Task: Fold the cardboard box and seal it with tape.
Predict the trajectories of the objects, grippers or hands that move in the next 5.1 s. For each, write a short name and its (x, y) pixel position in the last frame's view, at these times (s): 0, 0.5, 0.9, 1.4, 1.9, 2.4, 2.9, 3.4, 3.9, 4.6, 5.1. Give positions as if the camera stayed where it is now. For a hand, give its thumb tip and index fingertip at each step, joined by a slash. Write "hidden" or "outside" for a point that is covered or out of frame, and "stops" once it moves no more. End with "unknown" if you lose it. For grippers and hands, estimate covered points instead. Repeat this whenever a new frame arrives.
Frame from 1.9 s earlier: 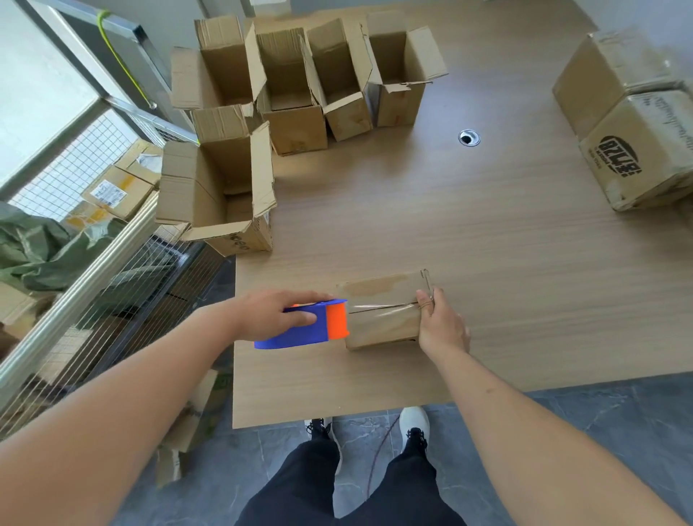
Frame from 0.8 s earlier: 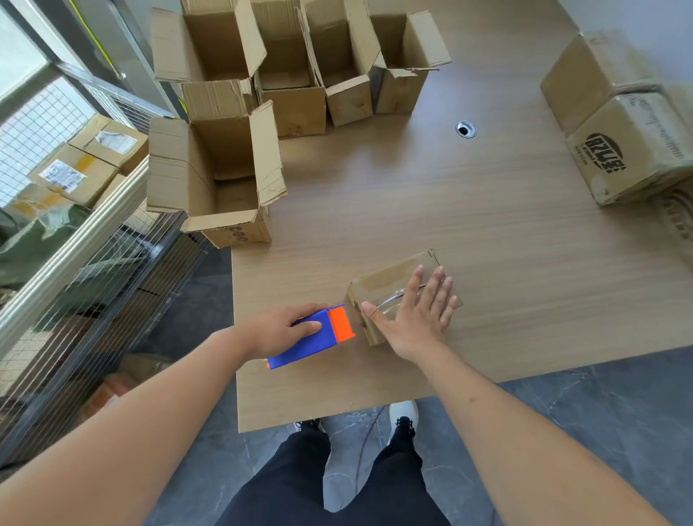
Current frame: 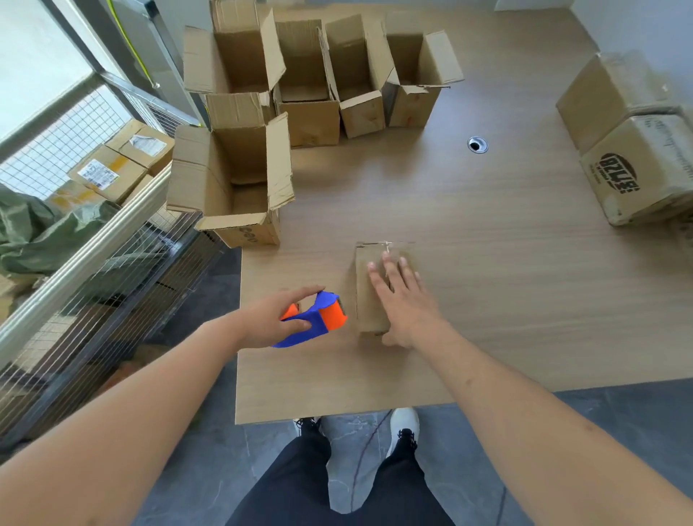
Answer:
blue and orange tape dispenser: (310, 322) (340, 331) (364, 344) (381, 356) (384, 354) (340, 368) (329, 358) (337, 355) (331, 365) (315, 352) (310, 339)
left hand: (306, 323)/(323, 286) (329, 342)/(356, 303) (350, 356)/(381, 315) (367, 366)/(398, 322) (374, 360)/(400, 315) (335, 363)/(359, 326) (329, 348)/(344, 316) (339, 344)/(353, 314) (323, 363)/(336, 329) (317, 337)/(327, 317) (301, 348)/(319, 301)
right hand: (388, 335)/(376, 261) (386, 321)/(367, 313) (400, 319)/(385, 318) (407, 328)/(407, 326) (406, 319)/(413, 323) (450, 313)/(455, 316) (432, 315)/(437, 316) (423, 311)/(421, 280) (378, 331)/(365, 297) (365, 332)/(358, 299) (416, 309)/(394, 306)

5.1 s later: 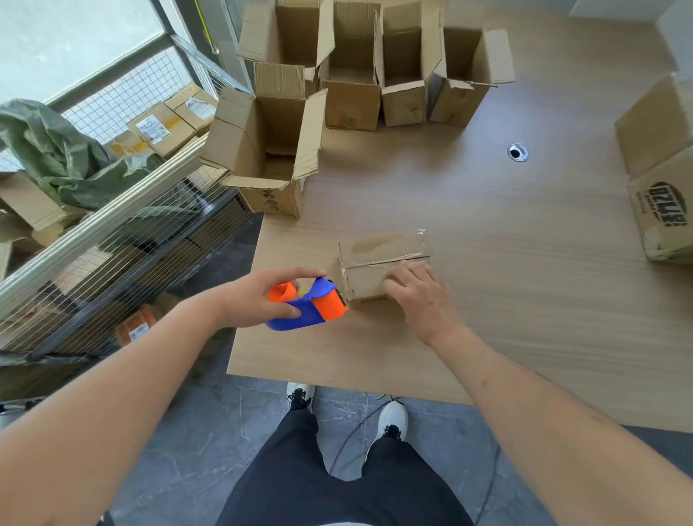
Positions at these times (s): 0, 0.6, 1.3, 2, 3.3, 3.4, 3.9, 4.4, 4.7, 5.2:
blue and orange tape dispenser: (306, 305) (294, 299) (309, 307) (318, 301) (283, 293) (286, 291) (298, 297) (292, 309) (296, 304) (277, 311)
small cardboard box: (384, 267) (364, 260) (364, 263) (364, 263) (364, 263) (364, 263) (365, 259) stops
left hand: (297, 312)/(321, 271) (274, 312)/(305, 274) (290, 317)/(324, 279) (313, 291)/(338, 267) (290, 277)/(312, 266) (293, 274)/(313, 264) (307, 279)/(329, 268) (286, 297)/(311, 279) (291, 290)/(316, 275) (283, 291)/(301, 287)
right hand: (416, 300)/(395, 293) (374, 306)/(343, 269) (336, 291)/(333, 291) (368, 284)/(364, 289) (403, 309)/(397, 310) (400, 309)/(395, 309) (395, 293)/(408, 274) (356, 297)/(358, 267) (349, 302)/(358, 265) (342, 302)/(355, 264)

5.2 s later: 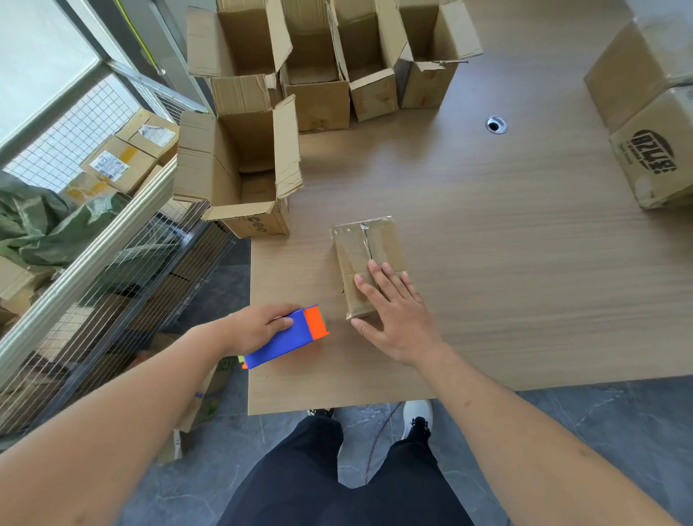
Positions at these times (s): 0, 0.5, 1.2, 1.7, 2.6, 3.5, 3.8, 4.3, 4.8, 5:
blue and orange tape dispenser: (286, 337) (311, 307) (313, 319) stops
small cardboard box: (371, 267) (369, 267) (390, 292) (393, 292) (396, 292) (410, 288) (412, 287) (433, 306) (409, 296) (405, 296)
left hand: (289, 318)/(308, 309) (319, 317)/(322, 280) (369, 334)/(367, 321) (374, 352)/(371, 330) (392, 348)/(372, 332) (400, 350)/(395, 328) (402, 350)/(394, 327) (400, 318)/(425, 295) (417, 344)/(405, 294) (409, 351)/(400, 293)
right hand: (355, 317)/(360, 274) (349, 310)/(362, 278) (380, 341)/(381, 298) (408, 339)/(392, 307) (405, 332)/(416, 329) (452, 320)/(457, 295) (451, 315)/(456, 297) (457, 303)/(446, 265) (432, 308)/(422, 292) (420, 321)/(417, 284)

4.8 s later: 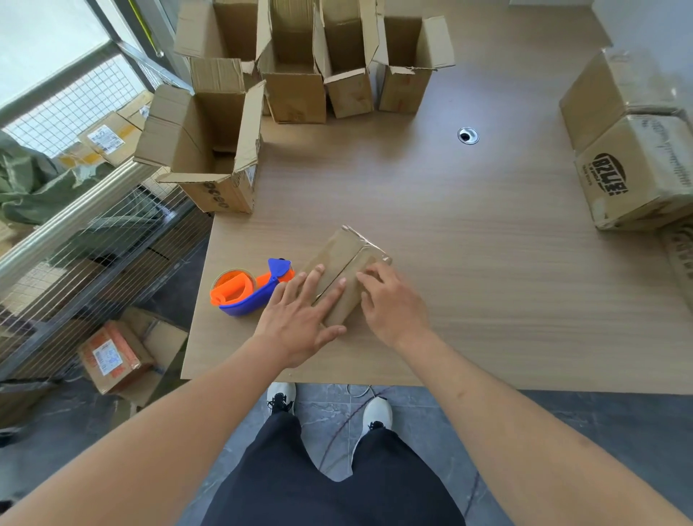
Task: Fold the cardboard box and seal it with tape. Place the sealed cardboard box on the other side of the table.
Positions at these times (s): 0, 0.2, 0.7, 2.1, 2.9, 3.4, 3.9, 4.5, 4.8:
small cardboard box: (341, 275) (338, 275) (337, 275) (330, 273) (324, 272) (329, 272) (347, 251) (581, 302) outside
left hand: (344, 323)/(341, 275) (338, 331)/(337, 274) (324, 334)/(338, 275) (311, 328)/(311, 300) (282, 313)/(310, 282) (258, 285)/(269, 253) (274, 243)/(292, 202) (473, 279)/(500, 202) (676, 309)/outside
right hand: (366, 292)/(360, 276) (355, 304)/(357, 269) (334, 340)/(359, 271) (366, 312)/(349, 258) (306, 325)/(349, 265) (297, 298)/(336, 251) (300, 264)/(358, 217) (516, 310)/(640, 234) outside

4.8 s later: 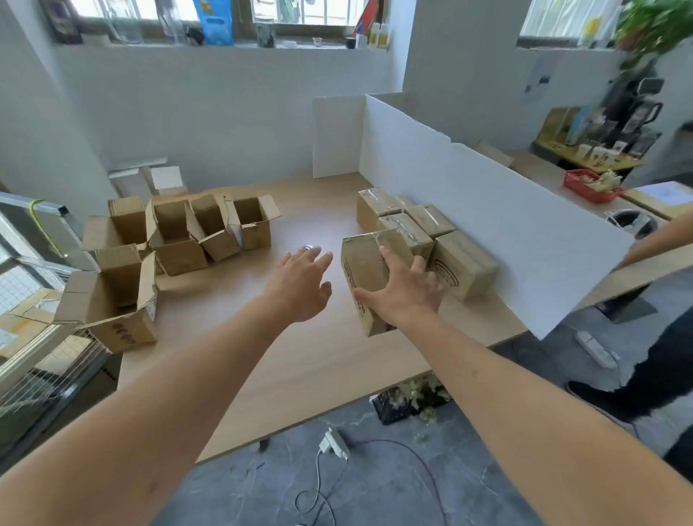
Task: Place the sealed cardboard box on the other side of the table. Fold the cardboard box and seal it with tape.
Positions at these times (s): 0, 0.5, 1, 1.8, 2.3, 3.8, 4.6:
small cardboard box: (378, 280) (433, 257) (447, 257) (432, 280) (428, 284) stops
left hand: (329, 279)/(329, 248) (391, 247)/(392, 226) (413, 237)/(410, 225) (411, 266)/(404, 257) (410, 277)/(404, 267) (381, 247)/(358, 227) (122, 328)/(103, 310)
right hand: (352, 290)/(386, 246) (414, 258)/(443, 228) (433, 251)/(452, 229) (424, 275)/(433, 258) (420, 283)/(431, 264) (399, 236)/(385, 230) (147, 314)/(159, 310)

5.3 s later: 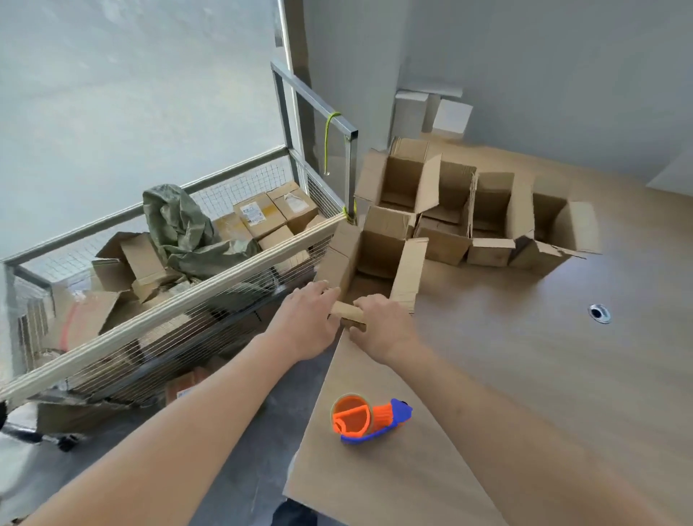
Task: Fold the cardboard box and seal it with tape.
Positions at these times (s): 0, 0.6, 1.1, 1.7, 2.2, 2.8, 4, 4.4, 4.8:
blue and orange tape dispenser: (370, 419) (370, 419) (370, 419) (370, 419) (370, 419) (369, 417) (421, 420) stops
brown cardboard box: (374, 269) (397, 295) (469, 377) (502, 458) (515, 478) (497, 462) (433, 439) (446, 450) (448, 452)
left hand: (337, 311)/(337, 287) (362, 298)/(369, 282) (433, 354)/(436, 310) (476, 461)/(492, 402) (507, 503)/(482, 451) (405, 441)/(400, 404) (395, 434)/(454, 395) (398, 428)/(458, 416) (400, 436)/(460, 425)
right hand: (347, 327)/(354, 309) (411, 343)/(410, 338) (530, 431)/(529, 420) (589, 507)/(549, 453) (559, 468)/(564, 446) (518, 476)/(522, 452) (483, 455)/(482, 421) (487, 449)/(462, 413) (474, 432)/(461, 429)

